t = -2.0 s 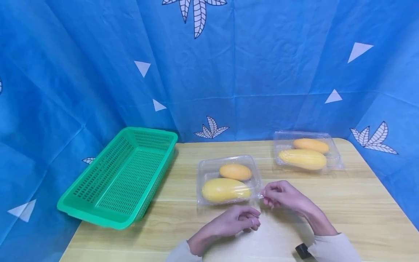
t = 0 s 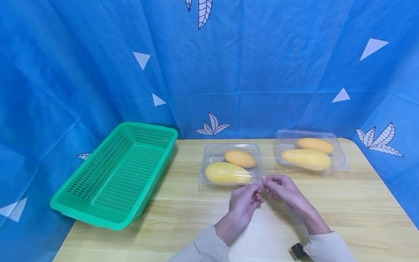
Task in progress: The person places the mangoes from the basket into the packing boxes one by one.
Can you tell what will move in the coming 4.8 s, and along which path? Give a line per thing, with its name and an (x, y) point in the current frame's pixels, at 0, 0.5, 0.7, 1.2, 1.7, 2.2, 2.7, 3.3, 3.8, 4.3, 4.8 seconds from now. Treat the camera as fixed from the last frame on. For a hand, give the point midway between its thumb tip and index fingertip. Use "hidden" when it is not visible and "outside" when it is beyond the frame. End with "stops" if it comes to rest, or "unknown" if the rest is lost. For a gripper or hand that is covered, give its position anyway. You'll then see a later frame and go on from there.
clear plastic clamshell box with two mangoes: (232, 167) (233, 165) (233, 164) (233, 162) (233, 160) (235, 158) (237, 157) stops
left hand: (259, 187) (259, 185) (260, 184) (250, 180) (234, 178) (224, 174) (213, 170) (206, 166) stops
right hand: (261, 185) (262, 184) (263, 183) (263, 179) (263, 178) (264, 174) (266, 174) (265, 170) (258, 176) (231, 186) (216, 175)

